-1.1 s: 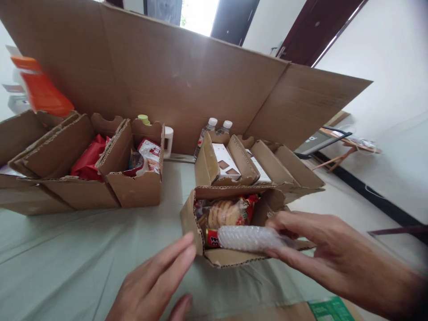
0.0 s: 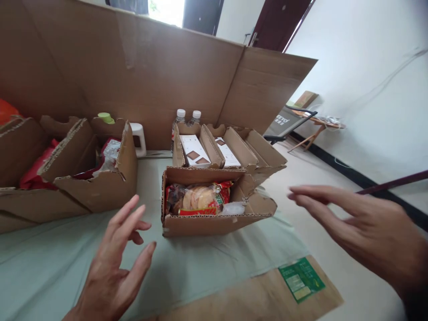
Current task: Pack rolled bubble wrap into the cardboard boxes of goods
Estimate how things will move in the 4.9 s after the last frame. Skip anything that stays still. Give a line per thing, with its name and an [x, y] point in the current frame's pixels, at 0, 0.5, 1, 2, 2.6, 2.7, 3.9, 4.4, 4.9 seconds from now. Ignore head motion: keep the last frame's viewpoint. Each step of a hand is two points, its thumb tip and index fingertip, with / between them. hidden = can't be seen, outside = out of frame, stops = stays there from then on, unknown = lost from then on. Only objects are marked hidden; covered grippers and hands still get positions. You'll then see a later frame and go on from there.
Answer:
cardboard box with clear bag of crackers: [211, 205] [207, 218] [250, 240] [171, 251] [170, 210] [164, 200] [154, 161] stops
cardboard box with maroon and white pouch: [102, 169] [102, 169] [102, 169] [102, 169] [102, 169] [102, 169] [102, 169] [102, 169] [86, 181]
left hand: [148, 238]/[147, 207] [170, 249]/[157, 215] [159, 292]/[137, 226] [130, 263]/[112, 230] [153, 277]/[143, 230] [146, 256]/[144, 226] [187, 256]/[186, 228] unknown
right hand: [293, 198]/[283, 194] [237, 244]/[230, 230] [280, 251]/[264, 240] [210, 278]/[215, 240] [187, 249]/[186, 243] [187, 235]/[183, 231] [184, 224]/[178, 220] [131, 203]/[128, 181] [101, 201]/[101, 204]

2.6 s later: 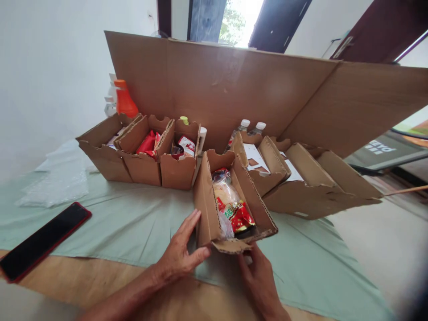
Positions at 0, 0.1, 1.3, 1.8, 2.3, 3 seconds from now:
cardboard box with clear bag of crackers: [231, 203] [225, 194] [219, 161] stops
cardboard box with maroon and white pouch: [181, 156] [181, 156] [181, 156] [181, 156] [174, 163] [208, 250]
left hand: [207, 251]/[200, 213] [201, 233]/[199, 211] [230, 253]/[231, 228] unknown
right hand: [235, 245]/[232, 241] [235, 233]/[230, 230] [230, 224]/[223, 219] [203, 187]/[201, 171] [182, 179]/[180, 182] unknown

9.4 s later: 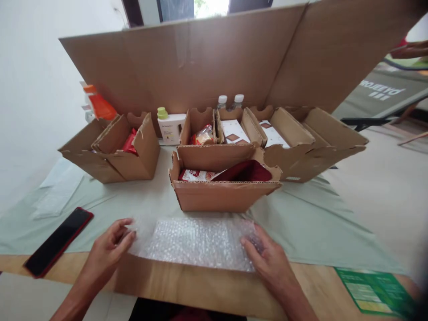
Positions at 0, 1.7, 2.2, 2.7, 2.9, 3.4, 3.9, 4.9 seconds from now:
bubble wrap sheet: [194, 243] [195, 246] [195, 246] [195, 246] [195, 246] [175, 247] [163, 239] [158, 217]
right hand: [241, 236]/[238, 225] [336, 278]/[331, 261] [371, 246]/[380, 249] [291, 249]/[283, 238] [239, 228]/[240, 219] unknown

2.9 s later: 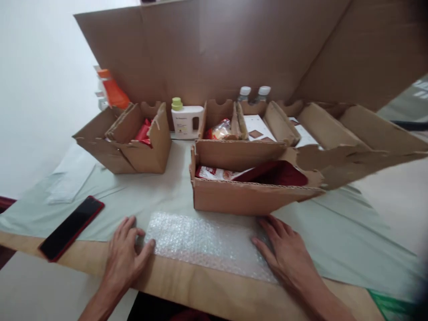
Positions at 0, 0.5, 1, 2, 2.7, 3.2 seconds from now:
bubble wrap sheet: [207, 244] [188, 247] [172, 236] [168, 213] [168, 223] [166, 225]
left hand: [148, 239]/[143, 236] [140, 209]/[143, 209] [145, 217]/[156, 203] [149, 249]/[150, 225] [150, 247]/[156, 233] [152, 242]/[158, 230]

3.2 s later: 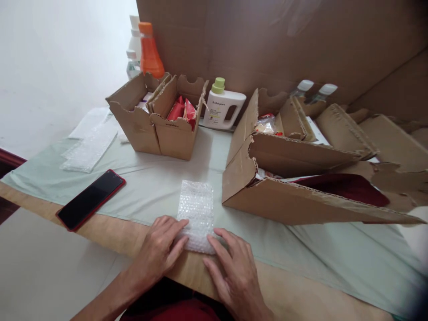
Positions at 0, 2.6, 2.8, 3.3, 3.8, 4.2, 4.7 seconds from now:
cardboard box with maroon and white pouch: [304, 183] [304, 183] [304, 183] [304, 183] [324, 189] [327, 191] [342, 188]
bubble wrap sheet: [196, 218] [260, 260] [265, 246] [257, 268] outside [294, 197] [330, 231]
left hand: [183, 234]/[190, 223] [267, 262]/[250, 255] [268, 250]/[254, 245] [252, 277]/[252, 249] [264, 198]/[293, 199] [260, 208]/[298, 211] [257, 207]/[289, 184]
right hand: [212, 251]/[206, 236] [289, 261]/[270, 240] [300, 264]/[281, 232] [286, 276]/[273, 254] outside [312, 203]/[279, 190] outside/[369, 187]

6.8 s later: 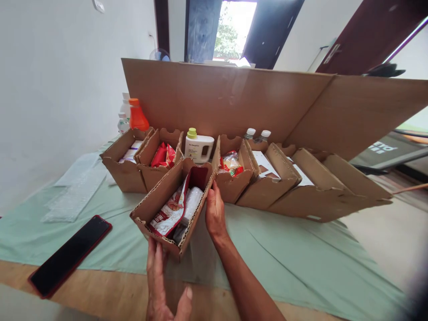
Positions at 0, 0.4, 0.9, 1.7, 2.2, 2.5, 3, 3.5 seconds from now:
cardboard box with maroon and white pouch: [175, 207] [190, 194] [199, 172] [199, 166] stops
cardboard box with red snack bags: [160, 158] [160, 158] [160, 158] [160, 158] [160, 161] [165, 206] [187, 248] [242, 218]
left hand: [182, 280]/[156, 245] [203, 266]/[182, 231] [202, 217]/[191, 191] [189, 230]/[188, 205] [151, 287]/[161, 266] [112, 263]/[119, 249] [145, 258]/[134, 230] [201, 245]/[191, 216]
right hand: [211, 190]/[209, 178] [218, 199]/[209, 187] [215, 205]/[209, 200] [208, 207]/[206, 200] [163, 171]/[158, 172] [189, 229]/[182, 229] [222, 312]/[231, 268] [260, 250]/[262, 243]

